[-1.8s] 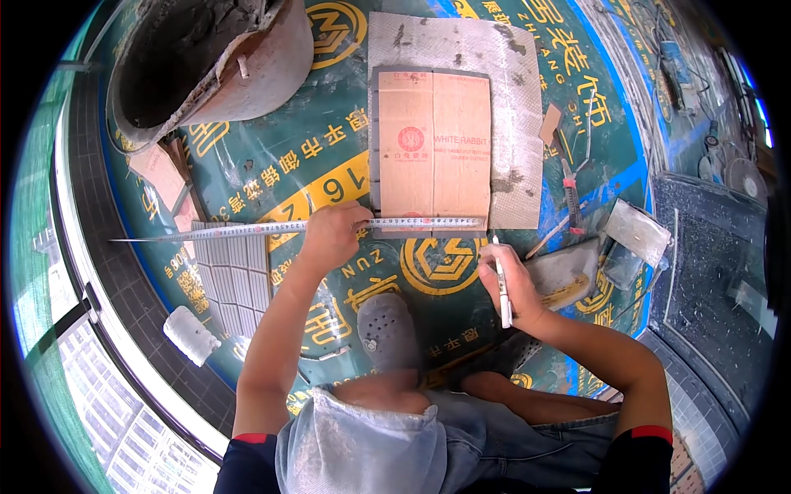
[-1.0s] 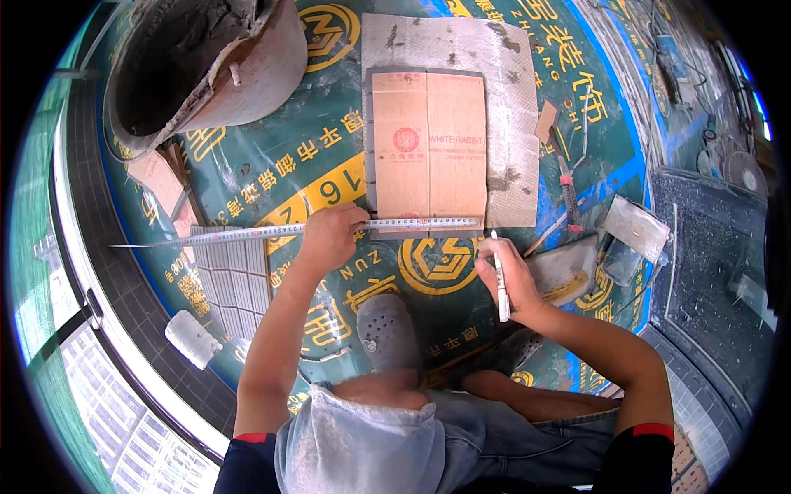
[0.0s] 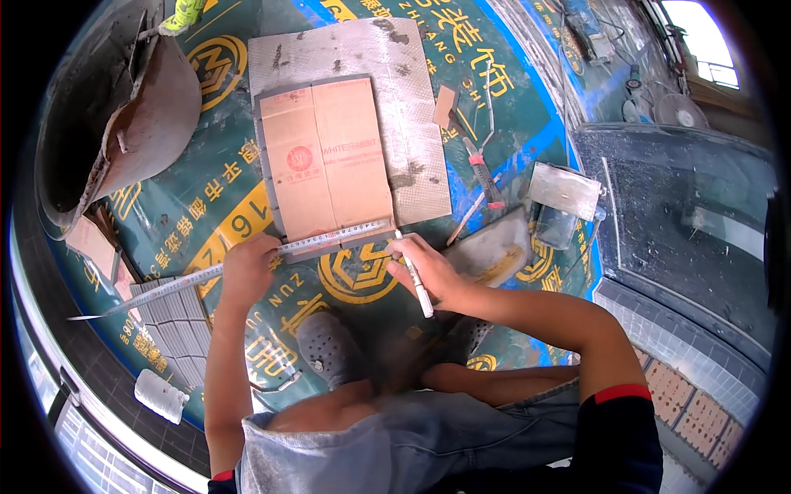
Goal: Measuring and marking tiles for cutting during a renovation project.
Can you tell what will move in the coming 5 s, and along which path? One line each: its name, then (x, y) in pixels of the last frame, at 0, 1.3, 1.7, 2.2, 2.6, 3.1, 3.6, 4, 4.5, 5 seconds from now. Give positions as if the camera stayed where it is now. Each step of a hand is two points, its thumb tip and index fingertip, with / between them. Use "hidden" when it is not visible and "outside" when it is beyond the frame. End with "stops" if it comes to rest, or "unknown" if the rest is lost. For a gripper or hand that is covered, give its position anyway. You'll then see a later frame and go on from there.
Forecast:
metal measuring tape strip: (229, 267) (203, 310) outside (350, 119) (353, 113) (366, 133) (370, 129) (368, 124) (367, 111) (366, 125)
white marker pen: (414, 274) (453, 294) (474, 317) (410, 300) (400, 324) (402, 300) (397, 300) (395, 297) (397, 298) (447, 213)
left hand: (272, 251)/(277, 247) (266, 316)/(266, 304) (532, 194)/(580, 161) (333, 154)/(348, 97) (368, 189)/(361, 130) (366, 203)/(372, 131) (372, 204)/(369, 130) (374, 206)/(369, 126) unknown
right hand: (391, 266)/(392, 250) (426, 291)/(428, 273) (439, 283)/(453, 257) (390, 284)/(405, 276) (383, 329)/(395, 286) (388, 298)/(390, 275) (391, 301)/(387, 285) (392, 299)/(387, 284) (393, 297)/(386, 284) (420, 202)/(421, 182)

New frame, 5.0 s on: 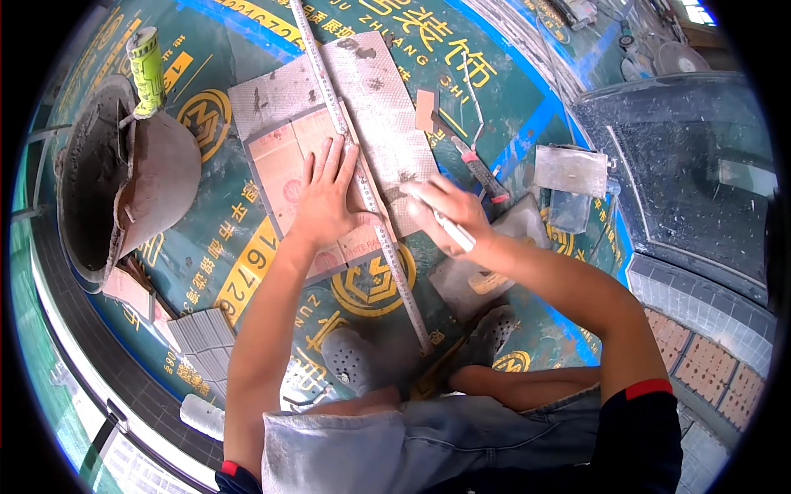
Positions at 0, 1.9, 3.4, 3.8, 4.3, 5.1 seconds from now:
metal measuring tape strip: (351, 146) (357, 160) (403, 25) stops
white marker pen: (441, 219) (441, 282) (411, 213) (412, 216) (420, 199) (394, 166)
left hand: (374, 219)/(353, 144) (372, 217)/(350, 142) (334, 289)/(301, 271) (336, 292)/(303, 275) (317, 282)/(289, 268) (294, 220)/(285, 211)
right hand: (412, 212)/(410, 192) (421, 280)/(419, 269) (396, 234)/(409, 228) (396, 238)/(408, 233) (405, 216)/(416, 213) (376, 188)/(391, 185)

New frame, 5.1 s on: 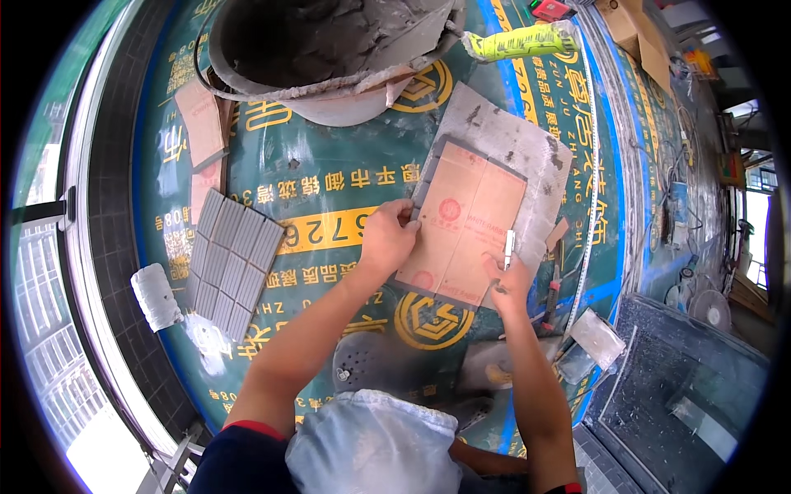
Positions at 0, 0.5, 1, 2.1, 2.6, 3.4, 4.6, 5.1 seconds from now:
white marker pen: (508, 251) (526, 238) (531, 214) (500, 172) (497, 171) (533, 196) (525, 226) (521, 220)
left hand: (415, 223)/(410, 209) (420, 199)/(415, 185) (424, 175)/(421, 164) (457, 170)/(469, 150) (457, 170)/(464, 155) (421, 166)/(421, 153) (418, 203)/(403, 174) (415, 195)/(412, 169)
right hand: (485, 255)/(492, 260) (506, 231)/(507, 242) (509, 214)/(520, 216) (483, 189)/(499, 169) (483, 189)/(496, 169) (511, 192)/(516, 208) (499, 223)/(514, 227) (499, 220)/(508, 234)

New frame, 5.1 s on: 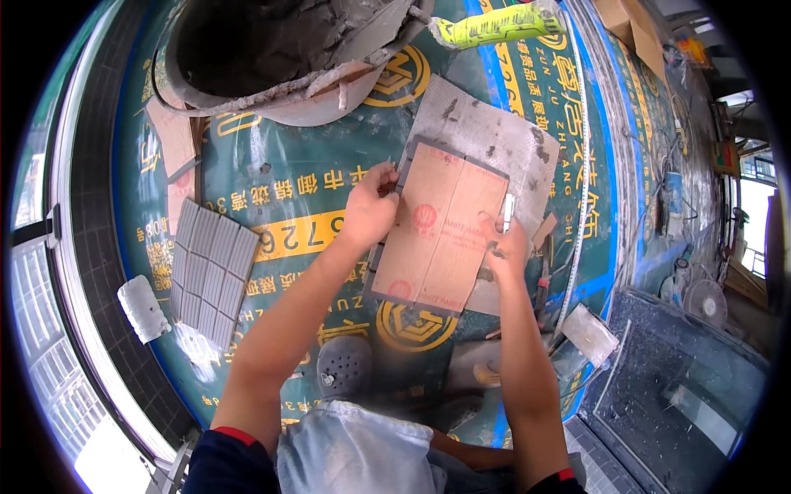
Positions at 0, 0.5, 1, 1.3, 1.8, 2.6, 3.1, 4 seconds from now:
white marker pen: (507, 215) (508, 239) (496, 231) (499, 234) (470, 272) (456, 295) (468, 294) (485, 281)
left hand: (393, 194)/(389, 166) (385, 216)/(381, 191) (386, 213)/(383, 192) (401, 218)/(391, 184) (398, 270)/(399, 226) (364, 282)/(349, 251) (380, 292)/(362, 255) (391, 246)/(376, 211)
right hand: (483, 216)/(494, 231) (483, 235)/(481, 238) (473, 238)/(483, 250) (470, 237)/(483, 237) (445, 282)/(482, 256) (440, 303)/(457, 303) (450, 298)/(465, 303) (471, 287)/(480, 291)

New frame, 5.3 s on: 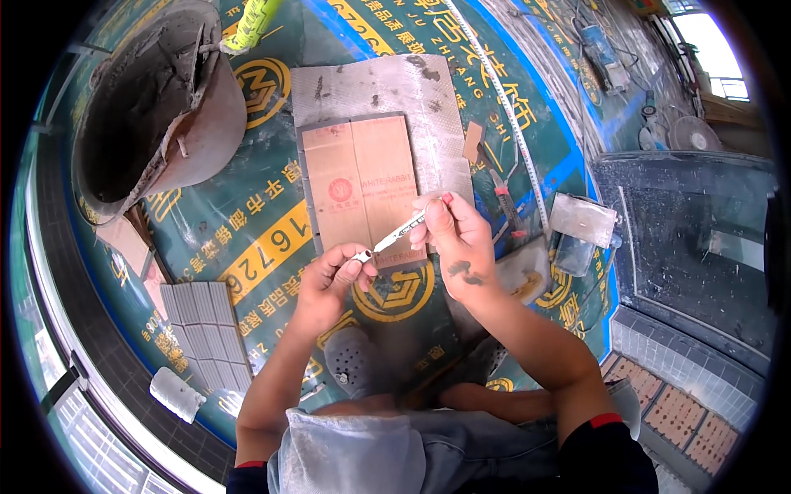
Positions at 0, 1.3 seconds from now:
white marker pen: (405, 228) (615, 235)
left hand: (359, 262)/(371, 255) (301, 258)/(290, 227)
right hand: (429, 203)/(411, 208) (610, 218)/(607, 222)

